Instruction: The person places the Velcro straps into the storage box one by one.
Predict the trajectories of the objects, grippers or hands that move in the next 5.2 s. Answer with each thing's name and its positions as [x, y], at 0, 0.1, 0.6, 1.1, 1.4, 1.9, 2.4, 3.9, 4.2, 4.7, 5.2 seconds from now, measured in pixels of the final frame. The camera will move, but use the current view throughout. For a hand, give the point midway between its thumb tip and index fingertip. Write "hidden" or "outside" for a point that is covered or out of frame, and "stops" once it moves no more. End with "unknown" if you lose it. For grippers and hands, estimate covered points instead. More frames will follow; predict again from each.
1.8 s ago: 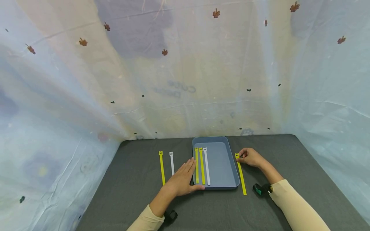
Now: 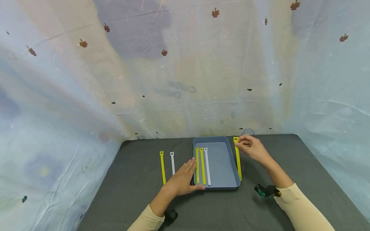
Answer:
yellow Velcro strap: [238, 158] [238, 158] [224, 160] [217, 162] [216, 162] [215, 162] [213, 163] stops
right hand: [235, 145] [234, 144] [224, 143] [215, 146] [213, 146] [211, 147] [210, 150] [210, 151] [210, 149] [215, 148] [224, 153]

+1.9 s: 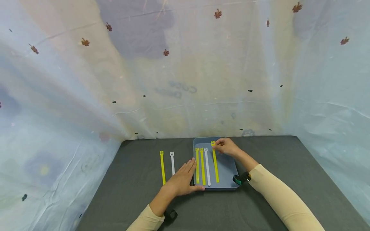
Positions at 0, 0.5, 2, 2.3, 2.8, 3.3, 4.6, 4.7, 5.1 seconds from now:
left hand: [198, 175] [198, 175] [198, 175] [198, 175] [189, 169] [171, 160] [158, 157] stops
right hand: [211, 148] [210, 151] [210, 151] [210, 149] [215, 148] [224, 154] [227, 172] stops

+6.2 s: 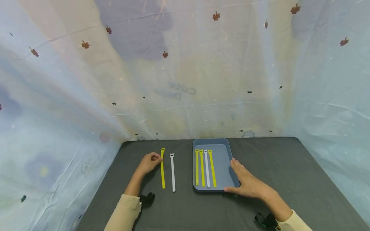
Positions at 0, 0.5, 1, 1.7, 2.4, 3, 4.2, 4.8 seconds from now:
yellow Velcro strap: [162, 168] [164, 163] [176, 158] [201, 155] [219, 160] [219, 163] [218, 166] [217, 166]
left hand: [159, 160] [162, 154] [174, 150] [198, 147] [215, 151] [216, 154] [213, 159] [208, 153]

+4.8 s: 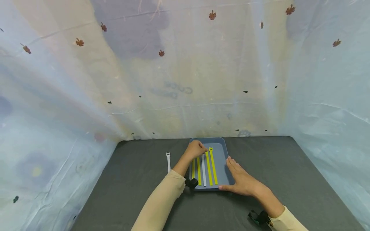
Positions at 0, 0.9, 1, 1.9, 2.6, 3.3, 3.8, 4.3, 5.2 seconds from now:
left hand: [205, 152] [180, 149] [176, 149] [164, 158] [165, 163] [165, 163] [165, 164] [166, 163] [170, 156]

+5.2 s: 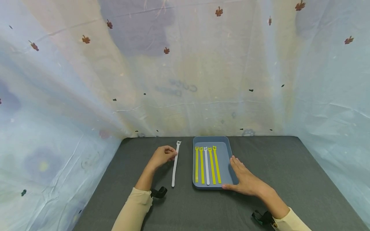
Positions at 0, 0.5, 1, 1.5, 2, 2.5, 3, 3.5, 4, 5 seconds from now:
white Velcro strap: [175, 164] [180, 157] [190, 153] [202, 152] [210, 154] [219, 157] [222, 159] [222, 161] stops
left hand: [174, 154] [177, 148] [186, 142] [198, 142] [206, 143] [216, 146] [218, 149] [219, 153] [219, 155] [217, 156]

